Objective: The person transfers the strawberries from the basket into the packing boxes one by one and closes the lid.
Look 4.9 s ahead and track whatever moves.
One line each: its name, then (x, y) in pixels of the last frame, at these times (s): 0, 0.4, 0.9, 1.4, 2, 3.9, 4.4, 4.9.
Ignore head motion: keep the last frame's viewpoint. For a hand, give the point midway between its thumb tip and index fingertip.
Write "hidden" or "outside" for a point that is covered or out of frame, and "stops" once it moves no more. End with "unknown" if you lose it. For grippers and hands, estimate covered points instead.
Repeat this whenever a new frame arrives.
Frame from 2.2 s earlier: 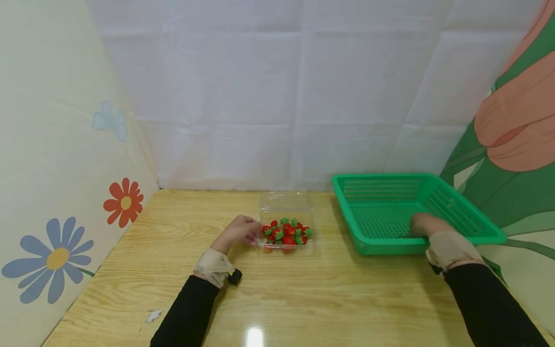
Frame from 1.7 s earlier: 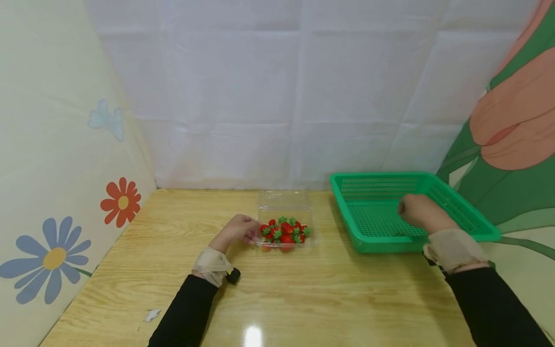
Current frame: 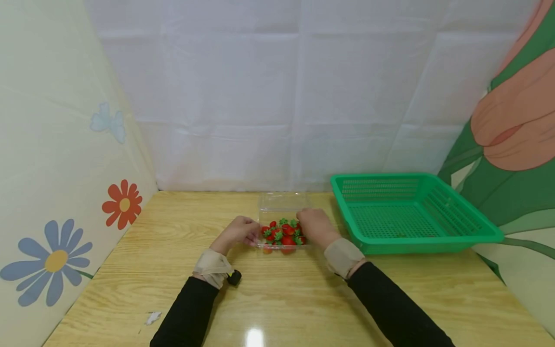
red strawberry with green leaves: (401, 236) (401, 236) (401, 236) (401, 236) hidden hidden hidden (404, 212)
right hand: (316, 224) (314, 226) (312, 226) (314, 217) (384, 202) unknown

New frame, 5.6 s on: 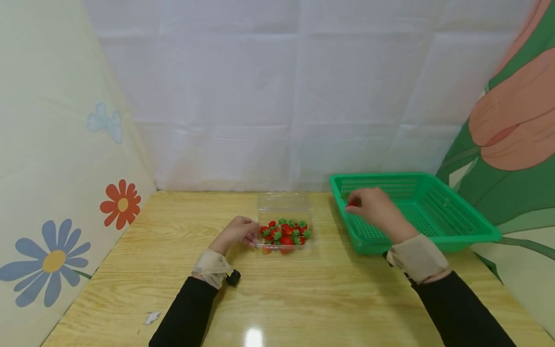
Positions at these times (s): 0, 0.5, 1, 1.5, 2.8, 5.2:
red strawberry with green leaves: (353, 202) (310, 214) (297, 225) (294, 228) (299, 232) (299, 232)
right hand: (357, 209) (320, 223) (307, 232) (305, 235) (354, 208) unknown

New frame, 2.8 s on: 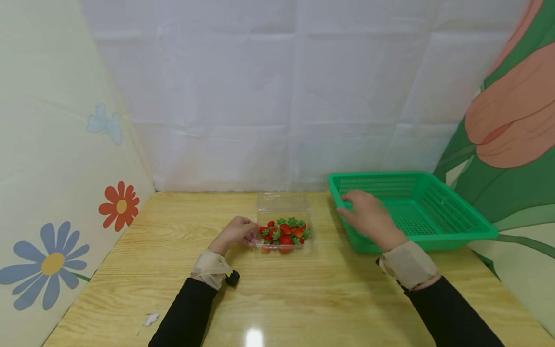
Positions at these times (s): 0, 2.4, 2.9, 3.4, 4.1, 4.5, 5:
red strawberry with green leaves: hidden hidden hidden (408, 204) (335, 194) (300, 212) (289, 230)

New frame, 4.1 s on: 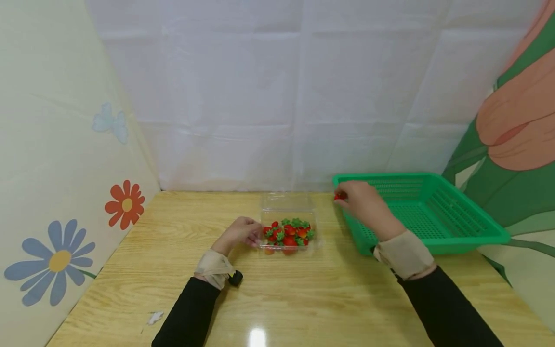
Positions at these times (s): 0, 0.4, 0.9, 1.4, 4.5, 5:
red strawberry with green leaves: (340, 196) (304, 214) (293, 231) stops
right hand: (346, 203) (311, 221) (301, 236) (301, 238) unknown

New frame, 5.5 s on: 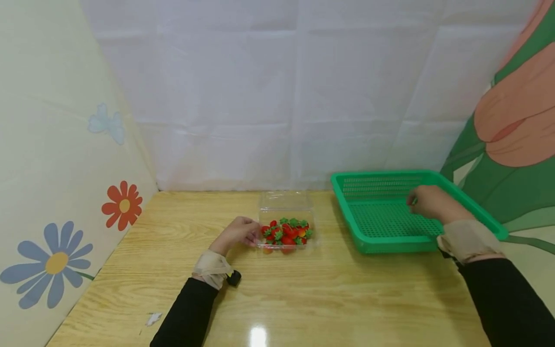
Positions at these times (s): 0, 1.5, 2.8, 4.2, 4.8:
red strawberry with green leaves: (413, 200) (302, 218) (300, 225) stops
right hand: (421, 209) (310, 220) (313, 208) (327, 199) (330, 188)

